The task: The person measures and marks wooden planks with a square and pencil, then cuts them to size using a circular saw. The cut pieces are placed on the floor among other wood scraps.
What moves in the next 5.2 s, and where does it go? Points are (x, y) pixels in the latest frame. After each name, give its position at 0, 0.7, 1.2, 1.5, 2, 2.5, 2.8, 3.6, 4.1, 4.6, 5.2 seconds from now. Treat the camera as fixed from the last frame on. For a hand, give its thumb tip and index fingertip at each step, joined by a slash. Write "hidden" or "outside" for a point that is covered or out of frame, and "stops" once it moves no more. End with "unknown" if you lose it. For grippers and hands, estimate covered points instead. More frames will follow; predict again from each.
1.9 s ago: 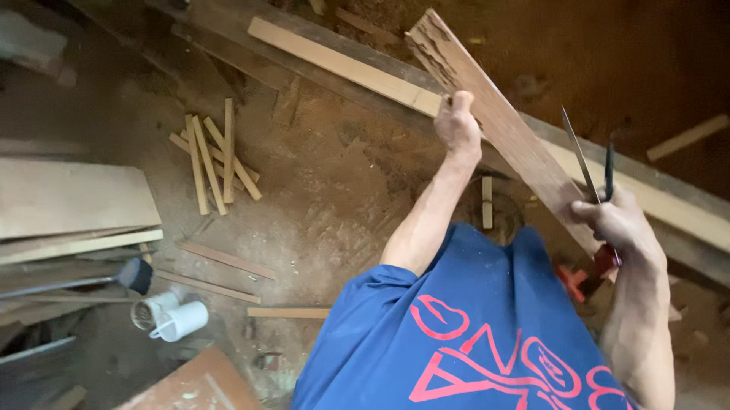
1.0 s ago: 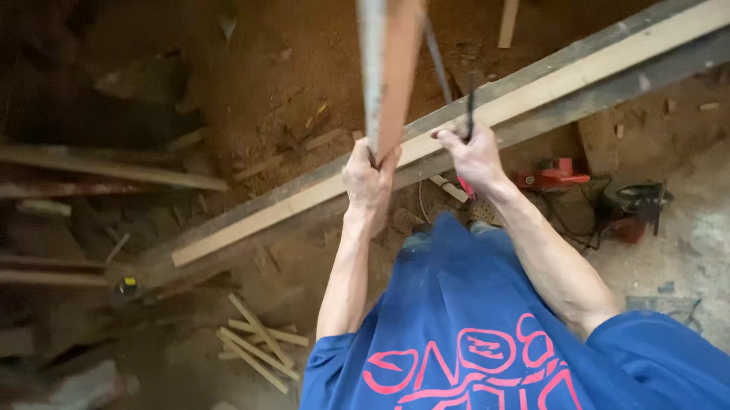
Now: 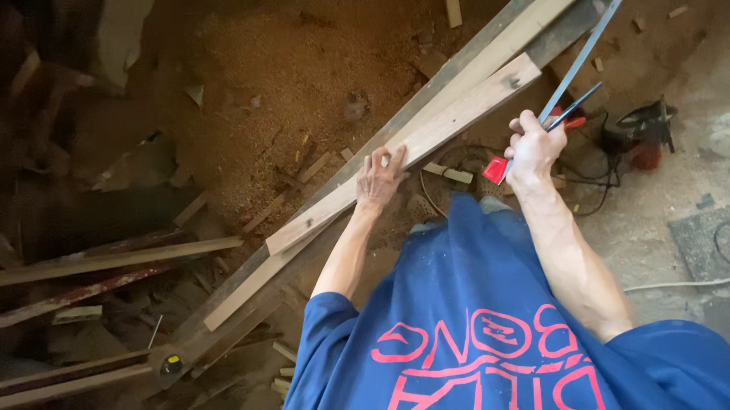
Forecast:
reddish-brown wooden plank: (405, 154) (403, 148) (404, 152) (411, 148) (412, 139) stops
try square with red handle: (559, 91) (555, 104) (556, 108) (553, 116) (553, 151) (526, 156) (529, 168) (507, 166) (464, 141) stops
dark pencil: (574, 106) (557, 116) (556, 123) (555, 127) (561, 161) (542, 162) (549, 171) hidden hidden hidden hidden
circular saw: (641, 134) (641, 134) (641, 134) (641, 134) (641, 134) (641, 134) (641, 134) (641, 134) (641, 134) (604, 136) (639, 187)
left hand: (404, 174)/(403, 146) (404, 174)/(395, 142) (411, 178)/(396, 144) (428, 172)/(407, 138) (436, 190)/(425, 167) (435, 202)/(430, 189) (459, 208)/(455, 197) (621, 165)/(616, 160) (579, 141)/(573, 144) (554, 157)/(549, 161) (538, 167)/(537, 167)
right hand: (524, 113)/(536, 114) (511, 123)/(521, 125) (509, 133)/(519, 132) (507, 131)/(520, 140) (515, 157)/(525, 172) (496, 160)/(507, 173) (513, 170)/(516, 175) (542, 164)/(547, 174) (561, 145)/(560, 146) (568, 172)/(570, 169) (635, 179)/(638, 183)

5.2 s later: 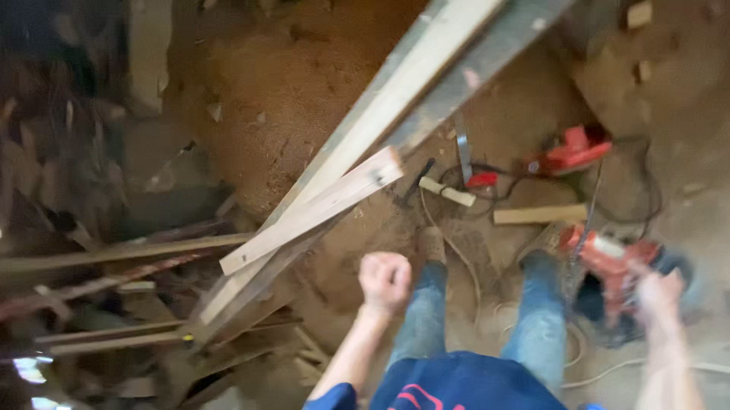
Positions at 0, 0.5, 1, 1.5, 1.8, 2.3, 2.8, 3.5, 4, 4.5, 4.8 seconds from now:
reddish-brown wooden plank: (314, 211) (301, 218) (282, 233) (269, 257) (269, 257) (287, 257) (289, 251) stops
circular saw: (627, 279) (464, 385) (351, 402) (351, 399) (390, 388) outside outside outside outside outside outside
left hand: (403, 263)/(401, 263) (327, 234)/(297, 198) (320, 244)/(289, 202) (331, 324)/(344, 329) (306, 306)/(320, 301) (321, 246)/(308, 216) (315, 240)/(300, 218) (312, 245)/(299, 225) (309, 249)/(296, 229) stops
right hand: (630, 263)/(634, 270) (442, 384)/(458, 378) (338, 378)/(367, 363) (337, 365)/(363, 352) (382, 365)/(412, 363) (311, 397)/(335, 386) (255, 383)/(269, 369) (257, 368)/(275, 340) (256, 364)/(275, 334) (256, 363)/(279, 330) (254, 364)/(274, 334)

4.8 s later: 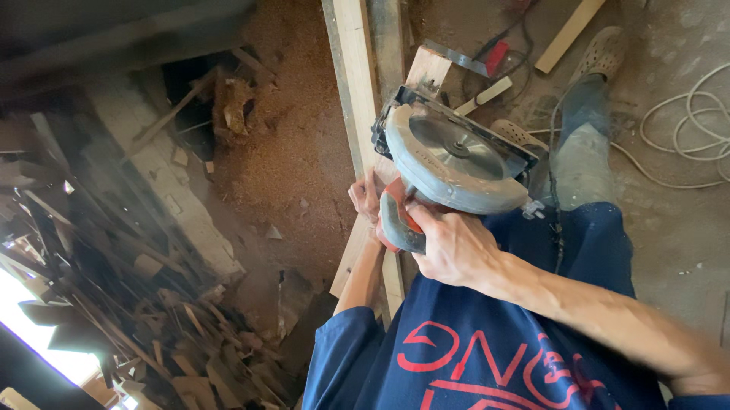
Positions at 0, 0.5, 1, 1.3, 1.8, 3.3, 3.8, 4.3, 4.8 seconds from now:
reddish-brown wooden plank: (383, 171) (384, 178) (380, 183) (383, 180) (384, 195) (529, 105) (595, 17) outside (537, 100)
circular saw: (449, 162) (446, 169) (439, 169) (439, 167) (434, 164) outside outside outside outside
left hand: (397, 185)/(372, 169) (387, 189)/(370, 173) (397, 199)/(391, 184) (398, 198)/(388, 183) (412, 201)/(399, 176) (531, 89)/(531, 111) (585, 42)/(578, 69) (581, 29)/(589, 46) (556, 37)/(559, 55)
right hand: (416, 248)/(410, 205) (411, 254)/(405, 213) (403, 252)/(397, 210) (401, 252)/(396, 211) (390, 241)/(386, 219) (718, 38)/outside outside (656, 27)/(650, 17) (564, 122)/(559, 122)

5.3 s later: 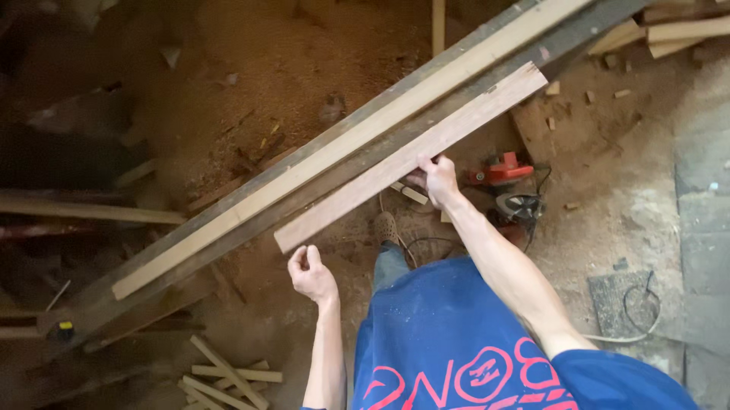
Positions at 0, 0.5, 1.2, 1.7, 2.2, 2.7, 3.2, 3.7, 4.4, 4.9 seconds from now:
reddish-brown wooden plank: (413, 157) (406, 152) (418, 147) (416, 152) (425, 157) (457, 148) (410, 138) (379, 219) (342, 403) outside
left hand: (314, 246)/(308, 247) (311, 208)/(313, 217) (321, 204)/(323, 206) (336, 193)/(338, 195) (342, 197)/(343, 201) (349, 206)/(348, 209) (319, 225)/(318, 223) (327, 316)/(331, 310) outside outside
right hand: (423, 156)/(417, 155) (408, 147)/(406, 149) (410, 138)/(413, 149) (442, 136)/(445, 142) (456, 137)/(457, 143) (446, 139)/(447, 148) (400, 141)/(398, 146) (370, 242)/(374, 244) outside outside

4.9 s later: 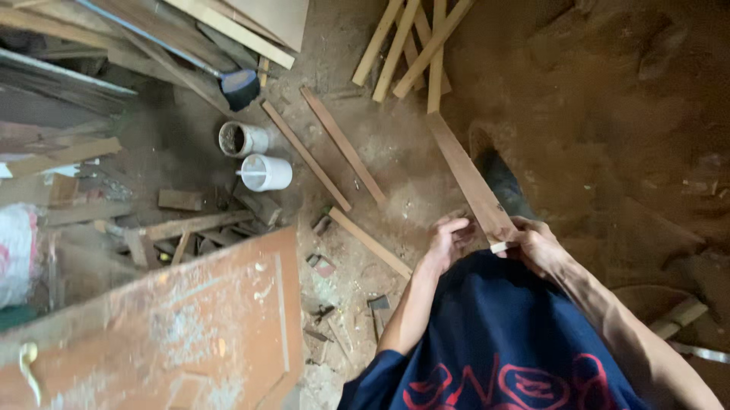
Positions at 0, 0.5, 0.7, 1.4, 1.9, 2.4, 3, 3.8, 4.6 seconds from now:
reddish-brown wooden plank: (470, 182) (411, 87) (376, 74) stops
pale yellow wooden plank: (437, 59) (437, 59) (437, 59) (415, 88) (403, 100) (403, 136) (395, 148) (435, 74) (472, 65)
pale yellow wooden plank: (433, 48) (433, 48) (433, 48) (433, 48) (433, 48) (433, 48) (433, 48) (433, 48) (402, 96)
left hand: (461, 221)/(464, 216) (420, 203)/(416, 203) (414, 201)/(412, 200) (405, 177)/(403, 179) (400, 184)/(398, 186) (392, 180)/(392, 182) (399, 166)/(405, 173) (388, 154)/(390, 158) (379, 167)/(378, 170)
right hand: (500, 228)/(494, 225) (404, 137)/(410, 130) (380, 146)/(382, 149) (403, 98)/(408, 103) (401, 102)/(394, 106) (404, 182)/(401, 187) (404, 180)/(390, 184) (395, 75)/(403, 77) (389, 127)/(400, 129)

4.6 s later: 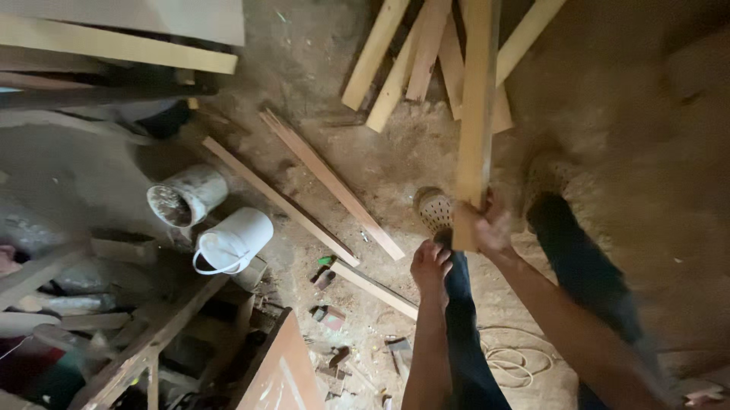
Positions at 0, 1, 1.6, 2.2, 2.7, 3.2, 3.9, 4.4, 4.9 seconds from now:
pale yellow wooden plank: (476, 120) hidden outside outside outside outside outside outside outside
left hand: (433, 245)/(431, 240) outside outside outside outside outside outside outside outside
right hand: (457, 200)/(475, 195) outside/(678, 385) outside outside outside outside outside outside outside

